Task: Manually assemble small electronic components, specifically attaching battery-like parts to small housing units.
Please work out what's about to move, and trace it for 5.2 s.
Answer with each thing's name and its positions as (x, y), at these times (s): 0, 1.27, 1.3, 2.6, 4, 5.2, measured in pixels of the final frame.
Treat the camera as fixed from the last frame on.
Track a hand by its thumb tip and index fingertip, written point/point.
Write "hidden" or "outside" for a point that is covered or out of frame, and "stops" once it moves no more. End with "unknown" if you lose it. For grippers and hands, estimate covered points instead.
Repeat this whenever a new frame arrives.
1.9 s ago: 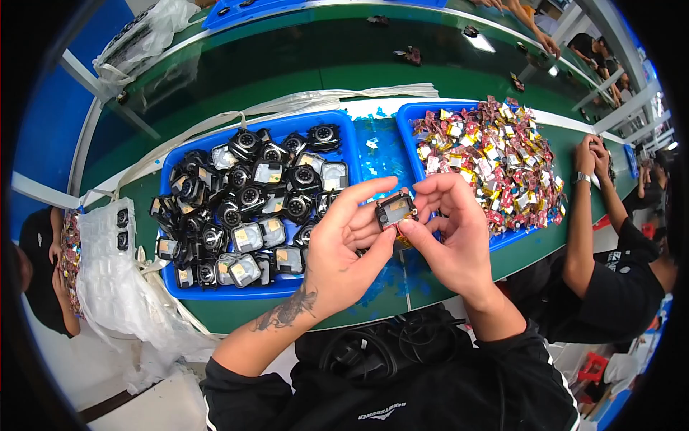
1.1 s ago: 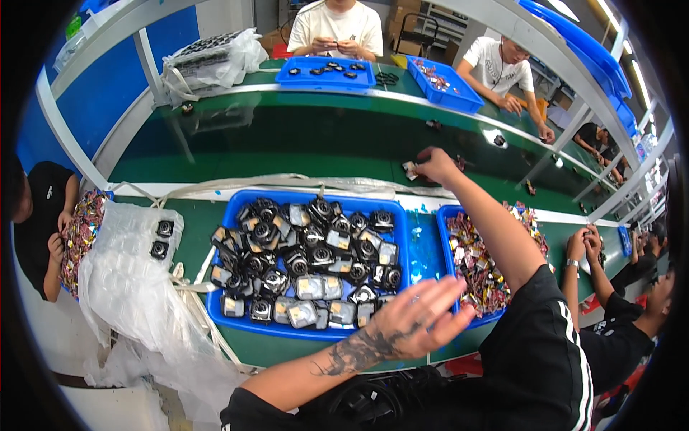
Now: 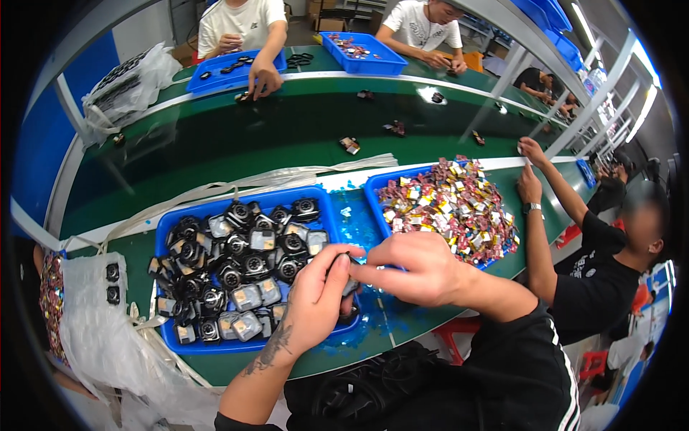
black watch housing: (350, 276) (355, 263) (354, 262) (346, 257) (368, 250) (369, 251)
red circuit board with battery: hidden (386, 277) (385, 276) (379, 276) (374, 277) (379, 265)
left hand: (349, 260)/(363, 260) (382, 286)/(382, 278) (383, 288)/(382, 279) (370, 276)/(371, 267) (367, 273)/(362, 239) (356, 268)/(363, 241)
right hand: (379, 279)/(369, 268) (396, 287)/(397, 278) (394, 288)/(394, 279) (394, 258)/(389, 241) (379, 261)/(378, 253) (389, 266)/(389, 254)

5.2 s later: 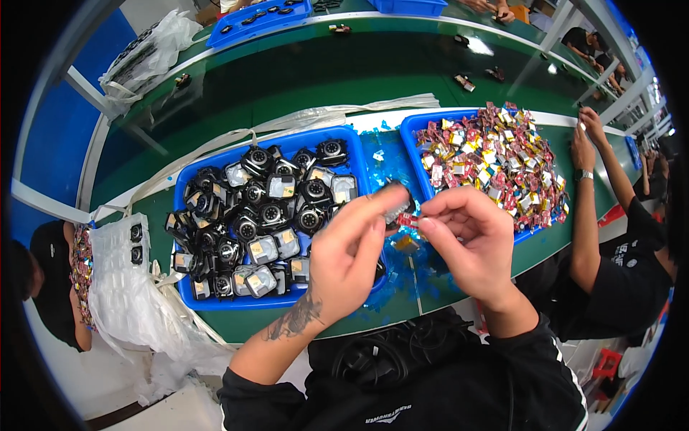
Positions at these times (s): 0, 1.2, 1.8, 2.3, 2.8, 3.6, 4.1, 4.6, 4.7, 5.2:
black watch housing: (395, 205) (406, 207) (377, 201) (360, 86) (402, 72) stops
red circuit board with battery: (407, 223) (407, 216) (370, 211) (356, 81) (397, 68) stops
black watch housing: hidden hidden hidden hidden hidden (348, 201) (342, 194) (381, 210) stops
red circuit board with battery: hidden hidden hidden hidden hidden hidden (500, 170) (443, 228) (427, 228) (414, 233)
left hand: (383, 223)/(393, 190) (402, 237)/(401, 190) (391, 224)/(349, 167) (418, 257)/(441, 247) (400, 251)/(395, 240) (342, 192)/(345, 178) (347, 196)/(342, 162) (415, 253)/(418, 229) (411, 255)/(415, 234) (407, 246)/(408, 233)
right hand: (423, 224)/(424, 209) (416, 230)/(433, 203) (409, 205)/(404, 159) (367, 94)/(376, 82) (298, 179)/(304, 167) (492, 177)/(497, 172) (496, 170)/(498, 160) (442, 227)/(439, 209) (431, 228)/(431, 208) (420, 226)/(423, 215)

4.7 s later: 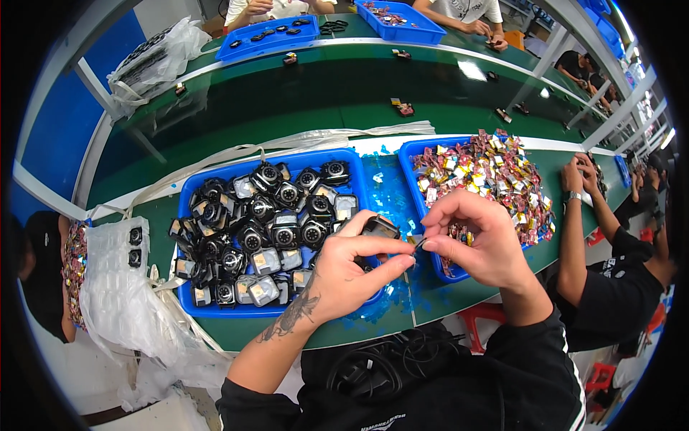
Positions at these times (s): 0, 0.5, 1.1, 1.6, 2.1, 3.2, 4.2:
black watch housing: (380, 230) (379, 230) (380, 233) (369, 226) (377, 221) (397, 216) (390, 215)
red circuit board with battery: (424, 244) (412, 248) (411, 248) (400, 239) (413, 244) (400, 249) (395, 251)
left hand: (408, 269)/(412, 249) (405, 261)/(406, 249) (407, 261)/(406, 248) (398, 247)/(396, 239) (376, 232)/(379, 198) (392, 240)/(390, 203) (382, 238)/(383, 202)
right hand: (427, 243)/(428, 226) (417, 243)/(421, 232) (417, 240)/(421, 230) (426, 228)/(430, 224) (436, 228)/(437, 217) (403, 229)/(402, 225) (400, 235)/(400, 229)

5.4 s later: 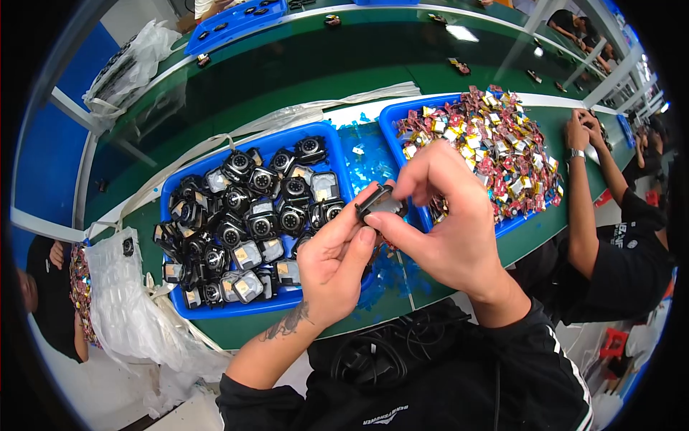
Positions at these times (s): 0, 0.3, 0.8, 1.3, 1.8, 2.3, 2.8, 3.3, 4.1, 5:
black watch housing: (379, 203) (364, 190) (369, 175) (384, 196) (388, 202) (386, 184) (385, 186) (394, 182) (369, 72) (369, 72)
red circuit board with battery: (382, 238) (370, 234) (343, 223) (372, 237) (371, 230) (374, 216) (376, 213) (357, 211) (401, 61) (401, 61)
left hand: (368, 229)/(366, 182) (352, 216)/(348, 170) (349, 206)/(340, 165) (374, 226)/(386, 204) (384, 227)/(392, 214) (377, 220)/(379, 181) (375, 215)/(360, 166) (367, 208)/(354, 173) (396, 241)/(391, 213) (304, 194)/(338, 178)
right hand: (385, 214)/(404, 199) (373, 200)/(385, 161) (379, 220)/(383, 200) (403, 220)/(407, 211) (401, 222)/(403, 204) (392, 209)/(405, 185) (389, 207)/(406, 183) (375, 204)/(381, 158) (358, 56)/(359, 49) (370, 214)/(357, 201)

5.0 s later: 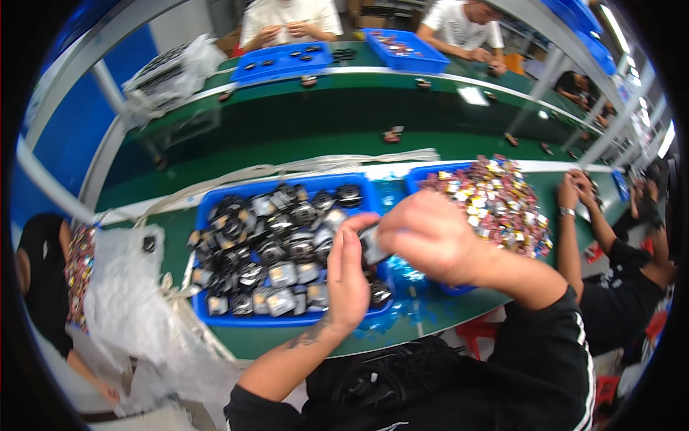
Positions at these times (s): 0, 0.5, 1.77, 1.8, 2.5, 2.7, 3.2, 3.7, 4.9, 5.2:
black watch housing: (372, 245) (385, 253) (381, 252) (380, 250) (392, 262) (394, 264) (400, 266) (398, 274) (384, 246) (378, 246)
red circuit board with battery: hidden hidden (499, 207) (498, 206) (432, 294) (429, 276) (433, 280) (432, 279) (415, 263) (410, 268)
left hand: (346, 231)/(371, 222) (384, 247)/(382, 234) (392, 256)/(385, 230) (392, 256)/(384, 230) (420, 290)/(420, 276) (423, 287)/(420, 276) (425, 288)/(421, 283) (417, 290)/(420, 281) (406, 261)/(413, 248) (403, 255)/(405, 234)
right hand: (397, 250)/(392, 238) (472, 219)/(475, 211) (497, 207)/(501, 200) (497, 206)/(501, 199) (434, 275)/(436, 266) (432, 272)/(432, 267) (446, 278)/(442, 275) (441, 273)/(436, 274) (422, 258)/(420, 232) (421, 266)/(410, 243)

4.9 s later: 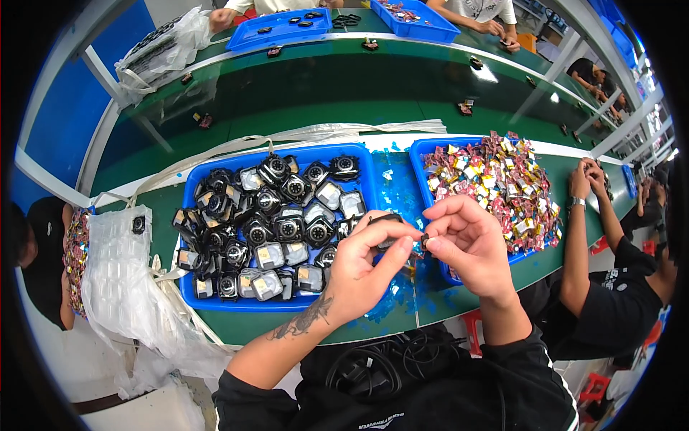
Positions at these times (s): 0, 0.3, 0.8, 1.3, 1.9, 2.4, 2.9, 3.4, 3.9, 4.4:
black watch housing: (385, 227) (379, 227) (377, 228) (391, 223) (407, 225) (407, 228) (398, 213) (403, 234) (411, 234) (412, 227)
red circuit board with battery: (419, 249) (414, 254) (436, 262) (420, 265) (416, 254) (413, 260) (412, 242) (426, 259) (417, 248) (420, 248)
left hand: (409, 246)/(418, 232) (406, 239)/(410, 215) (409, 252)/(409, 233) (394, 238)/(392, 192) (403, 252)/(406, 200) (401, 254)/(407, 205) (388, 229)/(383, 181) (397, 260)/(416, 240) (408, 250)/(417, 212) (405, 255)/(421, 213)
right hand: (427, 244)/(427, 214) (426, 252)/(415, 225) (438, 256)/(417, 239) (432, 258)/(425, 243) (421, 240)/(420, 232) (417, 242)/(424, 233) (422, 244)/(432, 225) (437, 247)/(440, 240) (423, 244)/(439, 217) (421, 245)/(440, 224)

